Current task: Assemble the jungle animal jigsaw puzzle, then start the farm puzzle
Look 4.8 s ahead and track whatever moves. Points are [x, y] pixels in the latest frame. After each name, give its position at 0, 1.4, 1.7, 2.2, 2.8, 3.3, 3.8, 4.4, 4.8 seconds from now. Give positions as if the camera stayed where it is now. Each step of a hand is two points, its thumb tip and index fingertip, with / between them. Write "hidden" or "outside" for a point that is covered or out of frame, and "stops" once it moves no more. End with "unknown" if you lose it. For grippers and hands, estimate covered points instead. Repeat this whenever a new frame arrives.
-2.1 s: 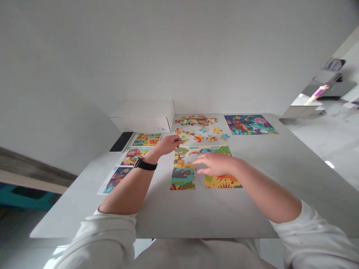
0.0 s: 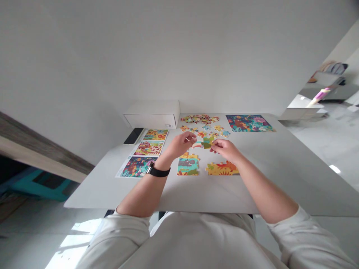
green and yellow puzzle piece: [207, 142] [202, 156] [208, 167] [209, 169] [209, 169] [208, 168] [207, 169] [210, 167] [211, 168]
left hand: [196, 140]/[196, 140] [198, 158]/[196, 161] [196, 155]/[191, 162] [195, 166]/[191, 165] [196, 168]/[192, 165] [194, 168]/[190, 164] [196, 167]/[192, 165] [204, 175]/[209, 172] [202, 174]/[206, 177]
right hand: [209, 146]/[211, 148] [208, 161]/[202, 154] [208, 171]/[203, 166] [207, 175]/[204, 170] [208, 175]/[204, 170] [207, 174]/[204, 170] [207, 174]/[204, 170] [215, 170]/[210, 164] [215, 175]/[209, 167]

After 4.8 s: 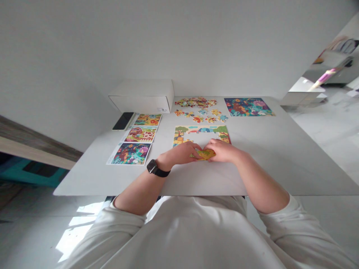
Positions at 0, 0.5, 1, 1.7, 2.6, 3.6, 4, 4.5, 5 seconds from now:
left hand: [197, 160]/[201, 162] [195, 159]/[201, 162] [195, 159]/[201, 161] [197, 157]/[203, 159] [197, 153]/[199, 153] [194, 113]/[195, 111] [188, 111]/[188, 107] [187, 105]/[187, 100] [186, 103]/[187, 101]
right hand: [210, 161]/[205, 153] [210, 160]/[204, 153] [209, 159]/[204, 153] [210, 160]/[204, 153] [211, 157]/[207, 149] [214, 120]/[214, 117] [200, 120]/[201, 115] [198, 123]/[202, 118] [201, 115]/[202, 114]

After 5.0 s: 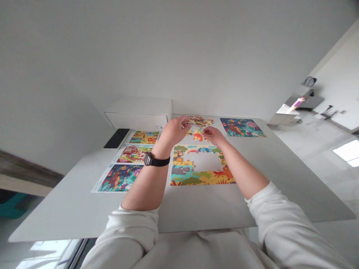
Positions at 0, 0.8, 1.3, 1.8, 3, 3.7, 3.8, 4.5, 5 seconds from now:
orange lion puzzle piece: [199, 136] [211, 157] [216, 163] [220, 166] [219, 168] [217, 169] stops
left hand: [189, 126]/[189, 123] [204, 154]/[202, 157] [208, 159]/[207, 164] [212, 170]/[216, 167] [214, 177]/[218, 171] [211, 166]/[212, 166] [205, 154]/[204, 156] [174, 143]/[171, 153] [178, 145]/[175, 154]
right hand: [202, 135]/[203, 135] [214, 154]/[216, 153] [217, 158]/[217, 155] [218, 162]/[219, 159] [221, 163]/[223, 161] [222, 160]/[223, 160] [224, 154]/[224, 155] [209, 142]/[210, 138] [211, 141]/[212, 138]

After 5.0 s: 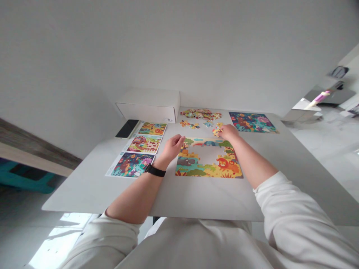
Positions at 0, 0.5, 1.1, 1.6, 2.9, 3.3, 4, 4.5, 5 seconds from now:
yellow puzzle piece with red markings: [217, 132] [216, 136] [204, 149] [201, 149] [202, 151] stops
left hand: [184, 137]/[181, 145] [195, 144]/[192, 143] [203, 150]/[198, 151] [198, 147]/[195, 151] [198, 152]/[200, 151] [199, 155]/[202, 154] [200, 158]/[204, 153] [202, 158]/[203, 153] [200, 156]/[202, 156]
right hand: [218, 134]/[219, 132] [217, 140]/[218, 141] [207, 152]/[208, 155] [209, 153]/[207, 145] [208, 153]/[204, 150] [206, 153]/[203, 150] [205, 153]/[202, 151] [207, 153]/[204, 153] [208, 157]/[203, 156]

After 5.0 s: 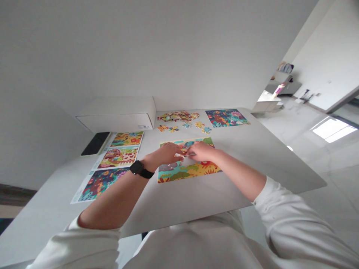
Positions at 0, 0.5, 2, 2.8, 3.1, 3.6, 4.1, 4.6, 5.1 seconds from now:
light blue elephant puzzle piece: [206, 130] [207, 130] [186, 138] [188, 140] [188, 141] [190, 145] [199, 135] [194, 146] [192, 148]
left hand: [182, 159]/[184, 158] [181, 144]/[184, 145] [183, 139]/[181, 140] [184, 139]/[180, 144] [184, 143]/[181, 148] [184, 145]/[181, 150] [182, 140]/[180, 148] [182, 147]/[183, 146] [183, 156]/[188, 151]
right hand: [190, 157]/[186, 158] [209, 130]/[210, 128] [189, 139]/[191, 136] [190, 138]/[192, 136] [190, 140]/[192, 138] [191, 142]/[194, 141] [200, 133]/[202, 131] [194, 143]/[196, 142] [194, 144]/[194, 145]

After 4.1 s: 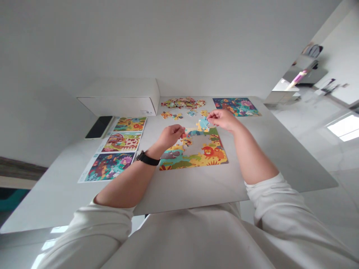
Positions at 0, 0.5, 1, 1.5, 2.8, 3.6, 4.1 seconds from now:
light blue elephant puzzle piece: [204, 124] [197, 136] [195, 138] stops
left hand: [186, 129]/[183, 137] [185, 136]/[186, 135] [186, 145]/[191, 141] [187, 146]/[192, 142] [187, 146]/[191, 142] stops
right hand: [205, 122]/[207, 120] [198, 133]/[200, 131] [198, 134]/[198, 135] [198, 135]/[198, 135] [198, 138]/[196, 138] [199, 144]/[202, 147] [199, 144]/[204, 147]

